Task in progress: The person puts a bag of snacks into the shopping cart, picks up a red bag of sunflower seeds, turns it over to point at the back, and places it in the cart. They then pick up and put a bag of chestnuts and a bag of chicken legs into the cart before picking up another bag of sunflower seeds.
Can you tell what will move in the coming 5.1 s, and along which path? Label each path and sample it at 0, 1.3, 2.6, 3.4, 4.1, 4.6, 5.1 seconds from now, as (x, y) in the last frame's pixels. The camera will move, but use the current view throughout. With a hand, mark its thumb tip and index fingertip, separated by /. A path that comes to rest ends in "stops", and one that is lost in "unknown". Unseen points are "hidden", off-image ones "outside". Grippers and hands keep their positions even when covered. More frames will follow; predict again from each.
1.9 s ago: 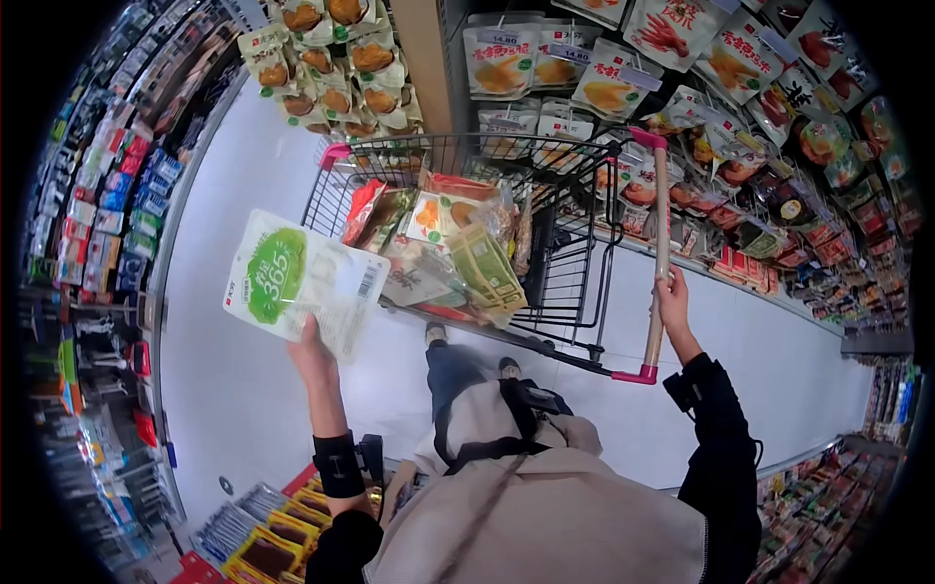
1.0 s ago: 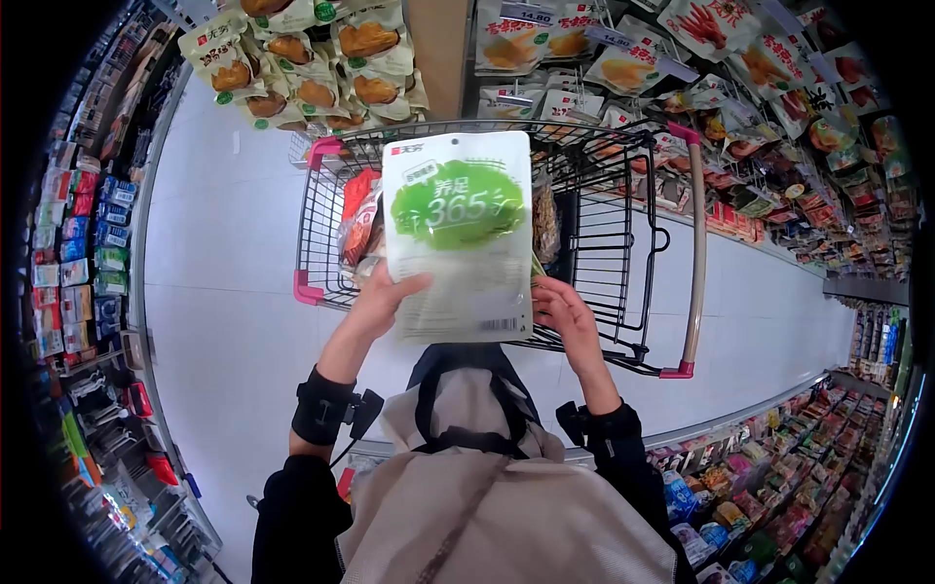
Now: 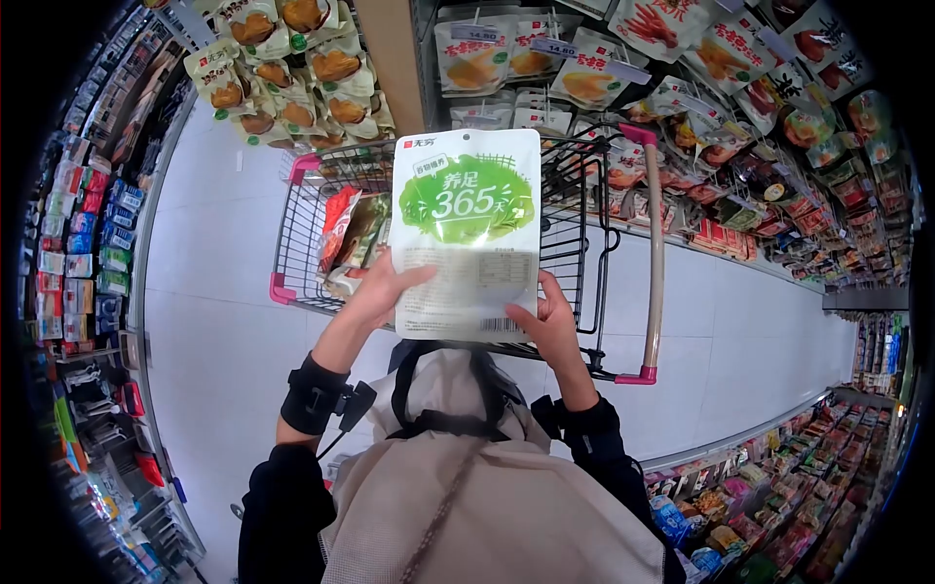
white and green 365 snack bag: (466, 235) (610, 332) (609, 323) (601, 326) (490, 250) (450, 283) (458, 285)
white chicken leg bag with black lettering: hidden (383, 286) (393, 283) (404, 248) (362, 278) stops
left hand: (433, 272)/(437, 244) (422, 277)/(429, 274) (382, 257)/(398, 248) (357, 255)/(368, 249) (319, 278)/(328, 277) (294, 287)/(313, 279) (311, 280)/(319, 279)
right hand: (509, 307)/(522, 271) (583, 355)/(603, 354) (581, 349)/(596, 345) (571, 349)/(587, 348) (493, 270)/(499, 266) (472, 279)/(471, 281) (485, 282)/(488, 285)

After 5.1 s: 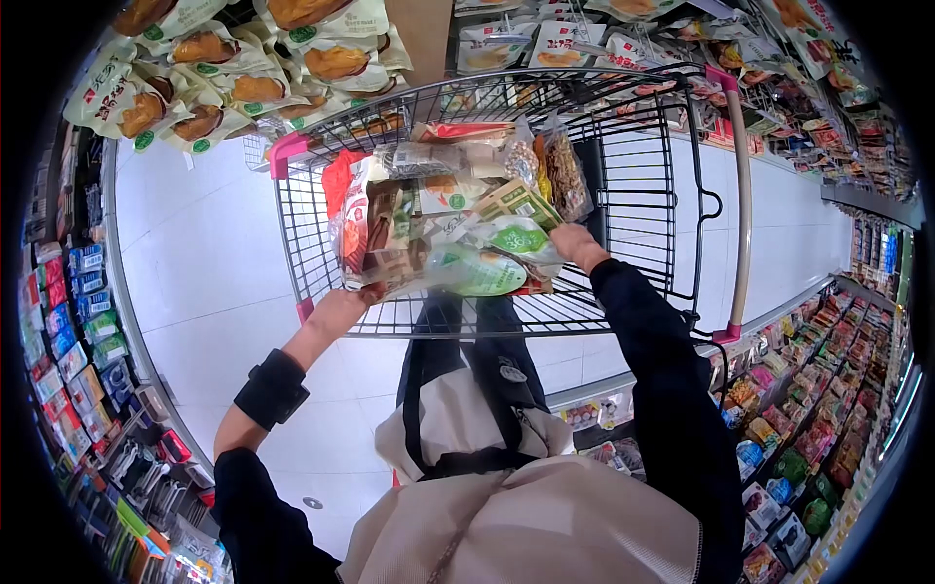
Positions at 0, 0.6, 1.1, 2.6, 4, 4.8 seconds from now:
red sunflower seed bag: hidden hidden hidden (473, 281) (649, 464) (659, 359)
light green and blue snack pouch: (478, 272) (472, 271) (454, 268) (461, 253) (468, 222) (468, 222)
left hand: (357, 304)/(366, 298) (354, 290)/(364, 283) (351, 296)/(361, 290) (371, 313)/(377, 294) (549, 386)/(588, 319) (544, 449)/(541, 344)
right hand: (558, 241)/(559, 241) (519, 277)/(521, 265) (485, 279)/(486, 274) (511, 283)/(513, 282) outside (661, 458)/(701, 354)

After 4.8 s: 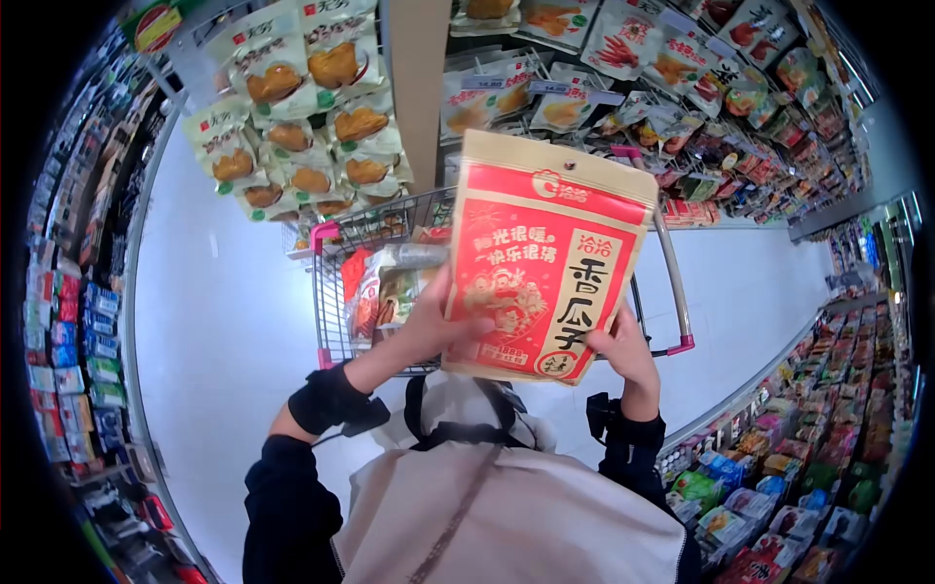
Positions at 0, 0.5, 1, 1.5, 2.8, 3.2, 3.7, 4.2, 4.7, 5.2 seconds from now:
red sunflower seed bag: (544, 260) (534, 277) (634, 321) (759, 393) (805, 277) (815, 263) (813, 250) (808, 221) (804, 208) (800, 209)
left hand: (491, 327)/(479, 265) (486, 284)/(488, 274) (598, 315)/(597, 306) (753, 381)/(752, 370) (805, 258)/(800, 260) (811, 250)/(807, 251) (812, 237)/(809, 238) (808, 210)/(805, 211) (807, 202)/(802, 199) (807, 212)/(798, 207)
right hand: (581, 338)/(590, 276) (561, 357)/(580, 305) (648, 390)/(660, 353) (742, 434)/(750, 415) (812, 299)/(804, 294) (826, 279)/(819, 273) (822, 266)/(815, 262) (817, 236)/(811, 233) (811, 220)/(805, 217) (805, 212)/(799, 212)

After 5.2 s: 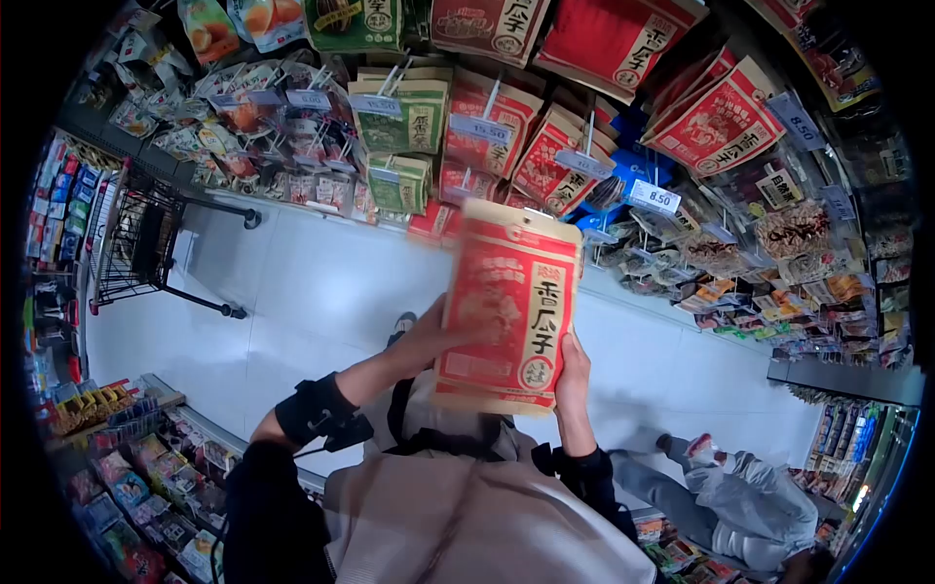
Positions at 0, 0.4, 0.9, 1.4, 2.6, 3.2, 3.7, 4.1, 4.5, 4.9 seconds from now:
red sunflower seed bag: (510, 308) (381, 281) (339, 249) (322, 252) (331, 243) (400, 241) (450, 197) (460, 173) (459, 157) (458, 150)
left hand: (486, 331)/(481, 296) (362, 319)/(350, 291) (309, 272)/(310, 258) (290, 278)/(288, 264) (308, 282)/(299, 258) (374, 267)/(367, 238) (426, 213)/(425, 196) (436, 181)/(435, 174) (437, 169)/(437, 165) (437, 158)/(438, 151)
right hand: (570, 334)/(555, 321) (507, 214)/(506, 201) (496, 148)/(513, 140) (499, 153)/(511, 150) (513, 147)/(518, 155) (436, 171)/(441, 167) (486, 152)/(488, 151) (500, 147)/(497, 138) (500, 123)/(499, 123) (501, 113)/(501, 112)

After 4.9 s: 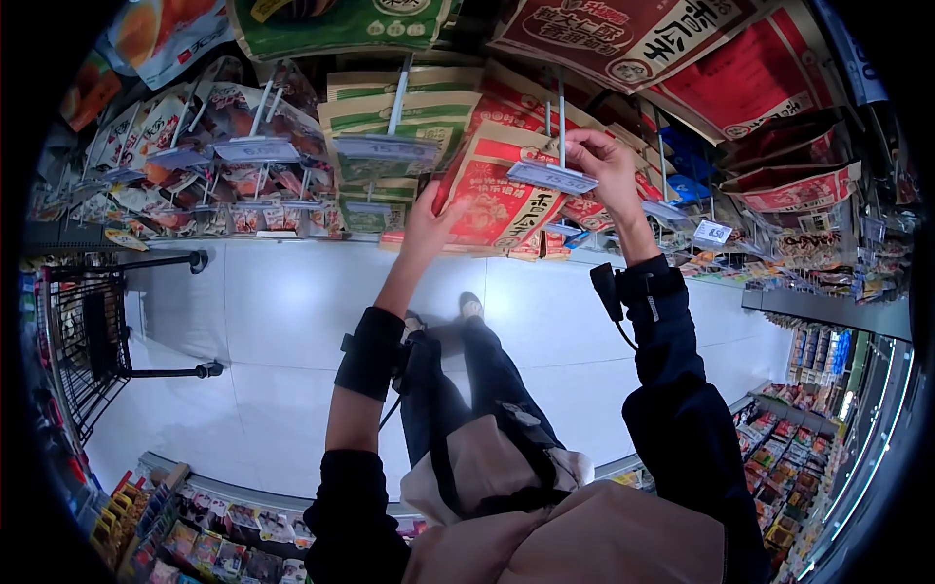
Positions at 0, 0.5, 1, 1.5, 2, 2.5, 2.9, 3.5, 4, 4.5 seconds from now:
red sunflower seed bag: (500, 191) (506, 175) (507, 172) (500, 172) (503, 161) (501, 164) (538, 175) (514, 166) stops
left hand: (465, 202)/(459, 185) (468, 177)/(455, 167) (456, 188)/(448, 181) (470, 182)/(460, 163) (487, 166)/(481, 151) (497, 177)/(487, 154) (543, 143)/(546, 112) (534, 117)/(520, 109) (488, 114)/(501, 86) (488, 455)/(474, 436)
right hand: (566, 144)/(562, 140) (562, 123)/(554, 122) (593, 123)/(585, 117) (546, 204)/(558, 189) (548, 174)/(559, 159) (537, 185)/(548, 169) (576, 258)/(577, 240) (641, 340)/(635, 328) (699, 366)/(693, 351) (729, 415)/(719, 396)

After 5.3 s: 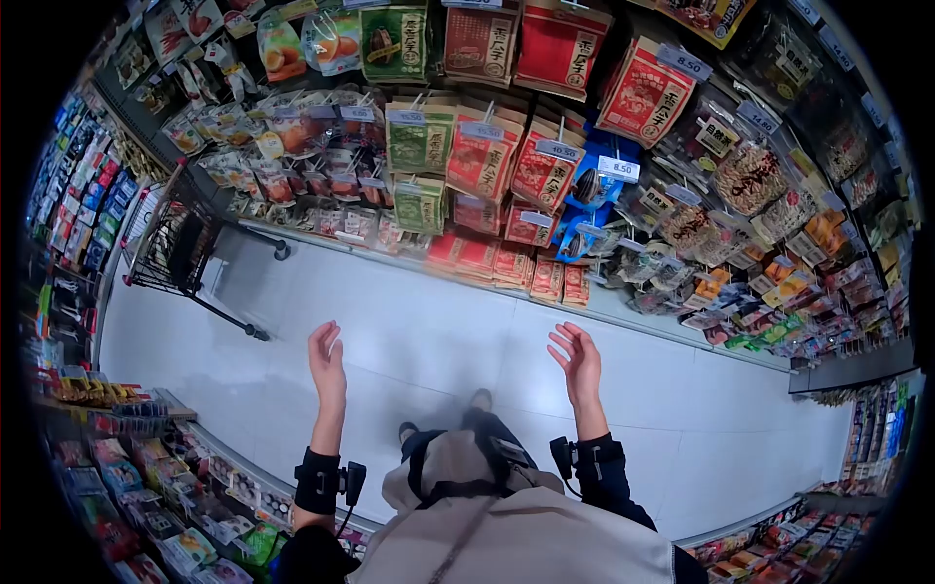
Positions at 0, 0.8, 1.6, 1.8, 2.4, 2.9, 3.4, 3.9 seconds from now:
left hand: (338, 343)/(329, 325) (234, 388)/(231, 372) (276, 425)/(284, 410) (307, 453)/(316, 436) (375, 525)/(381, 504) (379, 529)/(383, 508) (337, 432)/(341, 414) (356, 303)/(362, 294)
right hand: (587, 334)/(567, 325) (501, 422)/(489, 405) (593, 502)/(586, 484) (592, 511)/(585, 494) (615, 523)/(608, 510) (610, 517)/(603, 506) (586, 454)/(578, 442) (551, 367)/(543, 359)

